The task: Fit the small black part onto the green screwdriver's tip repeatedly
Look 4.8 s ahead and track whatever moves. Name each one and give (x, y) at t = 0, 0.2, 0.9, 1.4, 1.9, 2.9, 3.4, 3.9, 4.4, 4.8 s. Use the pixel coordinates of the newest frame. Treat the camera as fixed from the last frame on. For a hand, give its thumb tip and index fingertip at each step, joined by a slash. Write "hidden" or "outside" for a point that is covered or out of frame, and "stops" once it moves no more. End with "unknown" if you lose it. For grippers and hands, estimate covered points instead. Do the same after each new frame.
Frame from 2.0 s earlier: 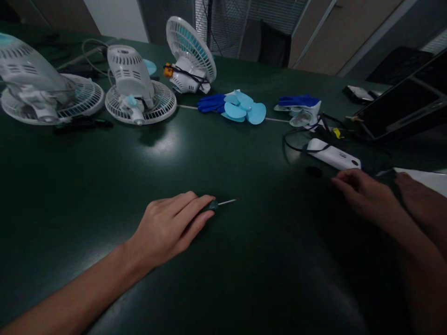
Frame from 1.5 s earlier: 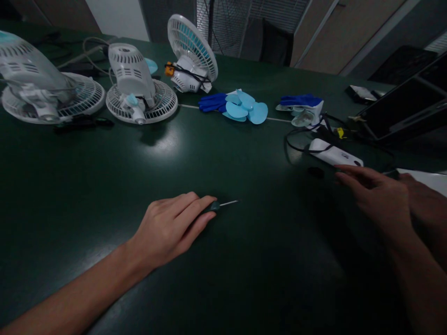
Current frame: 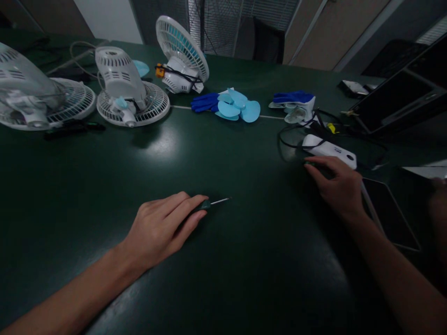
green-handled screwdriver: (205, 205) (206, 204) (206, 205) (206, 205) (206, 205) (209, 228) (212, 227) (211, 229) (218, 229) (217, 230)
small black plastic part: (309, 163) (311, 164) (311, 164) (310, 165) (310, 167) (236, 227) stops
left hand: (200, 214)/(206, 198) (200, 215)/(206, 199) (200, 217)/(206, 199) (201, 215)/(207, 199) (199, 216)/(207, 199) (204, 233)/(214, 221) (206, 235)/(218, 220) (206, 236)/(217, 224) (210, 239)/(222, 222) (210, 241)/(222, 225)
right hand: (309, 167)/(307, 159) (312, 166)/(312, 158) (312, 166)/(314, 160) (312, 167)/(314, 160) (311, 170)/(315, 164) (245, 234)/(236, 223) stops

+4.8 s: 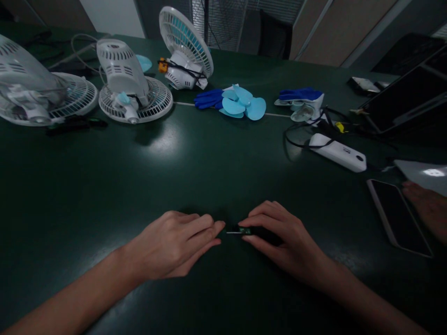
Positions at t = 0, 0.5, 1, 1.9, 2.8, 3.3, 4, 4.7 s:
small black plastic part: (240, 229) (240, 229) (240, 231) (242, 229) (304, 176) (304, 171) stops
left hand: (214, 243)/(227, 227) (218, 241)/(231, 225) (207, 235)/(222, 221) (209, 234)/(223, 218) (213, 237)/(224, 218) (215, 246)/(229, 228) (215, 242)/(230, 223) (214, 241)/(230, 223)
right hand: (250, 237)/(240, 227) (249, 236)/(240, 228) (250, 237)/(240, 228) (249, 236)/(241, 227) (311, 186)/(305, 173) (318, 180)/(314, 167) (329, 171)/(332, 160) (333, 169)/(330, 164)

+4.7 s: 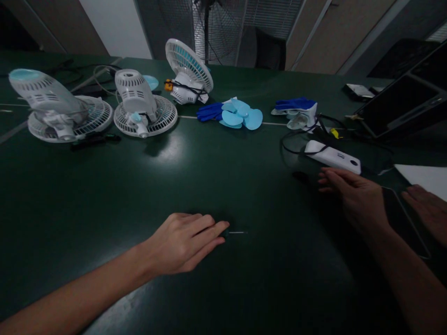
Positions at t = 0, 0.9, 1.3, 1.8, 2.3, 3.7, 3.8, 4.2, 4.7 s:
green-handled screwdriver: (225, 233) (223, 232) (224, 232) (224, 233) (224, 234) (219, 229) (219, 228) (225, 227) (217, 213)
small black plastic part: (300, 176) (300, 176) (299, 176) (296, 175) (294, 175) (242, 227) (242, 227) (239, 229) (239, 227)
tiny green circuit board: hidden hidden hidden hidden hidden (244, 226) (244, 226) (246, 222) (248, 216)
left hand: (216, 241)/(230, 225) (217, 242)/(229, 225) (217, 242)/(229, 225) (217, 243)/(229, 227) (218, 242)/(228, 227) (212, 235)/(223, 223) (213, 236)/(224, 222) (217, 236)/(227, 217) (211, 222)/(220, 205)
right hand: (326, 174)/(324, 169) (321, 175)/(322, 167) (307, 181)/(305, 173) (303, 177)/(303, 171) (299, 179)/(300, 171) (249, 232)/(236, 215) (249, 231)/(237, 212) (248, 234)/(235, 213) (255, 219)/(251, 185)

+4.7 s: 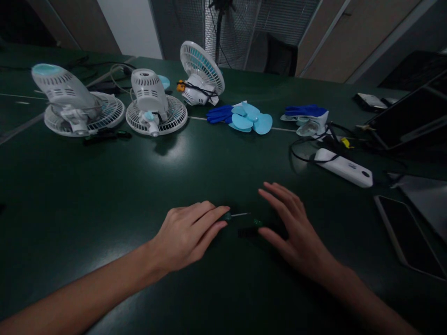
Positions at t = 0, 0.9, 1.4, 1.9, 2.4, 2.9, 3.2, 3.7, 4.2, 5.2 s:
green-handled screwdriver: (227, 217) (219, 207) stops
left hand: (221, 226)/(230, 209) (218, 215)/(222, 202) stops
right hand: (263, 226)/(262, 191) (297, 194)/(299, 174) stops

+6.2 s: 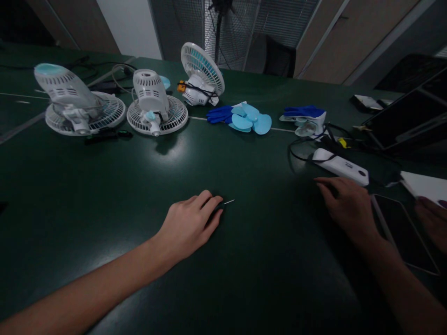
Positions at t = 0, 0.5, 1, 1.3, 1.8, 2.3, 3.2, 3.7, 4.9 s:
green-handled screwdriver: (220, 205) (221, 205) (220, 205) (220, 205) (220, 205) (220, 205) (220, 205) (220, 205) (226, 226)
small black plastic part: hidden (334, 182) (334, 182) (335, 182) (336, 182) (335, 182) (330, 181) (329, 181) (249, 226)
left hand: (219, 213)/(223, 200) (219, 214)/(223, 201) (219, 213)/(223, 200) (219, 214)/(223, 201) (219, 214)/(223, 200) (219, 214)/(223, 200) (219, 214)/(223, 200) (219, 214)/(223, 201) (221, 232)/(231, 223)
right hand: (318, 186)/(316, 180) (341, 182)/(338, 175) (341, 184)/(339, 179) (342, 184)/(343, 179) (342, 185)/(344, 179) (340, 185)/(344, 179) (336, 185)/(337, 176) (337, 185)/(336, 179) (261, 232)/(251, 208)

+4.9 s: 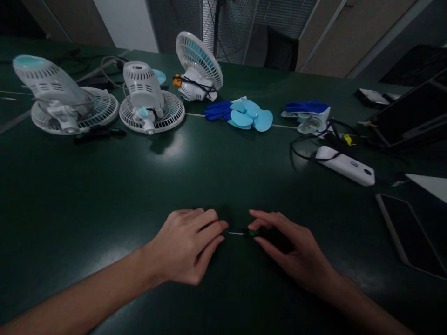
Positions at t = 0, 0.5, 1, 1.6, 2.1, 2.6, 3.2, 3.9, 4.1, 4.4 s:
green-handled screwdriver: (224, 232) (235, 237) (232, 230) (228, 227) (228, 223) stops
small black plastic part: (249, 232) (251, 233) (252, 234) (251, 243) (319, 183) (326, 182) (341, 180) (333, 180) stops
tiny green circuit board: (254, 233) (252, 244) (249, 257) hidden hidden hidden hidden hidden hidden hidden
left hand: (219, 239)/(229, 228) (226, 244)/(237, 228) (225, 240)/(236, 222) (221, 235)/(231, 216) (221, 233)/(232, 215) (219, 230)/(230, 211) (221, 230)/(229, 210) (220, 233)/(229, 213) stops
right hand: (262, 237)/(251, 212) (262, 239)/(250, 212) (261, 241)/(250, 218) (263, 251)/(249, 246) (322, 190)/(322, 178) (329, 189)/(334, 173) (349, 189)/(347, 184) (347, 188)/(347, 186) (349, 189)/(348, 182) (354, 187)/(352, 182)

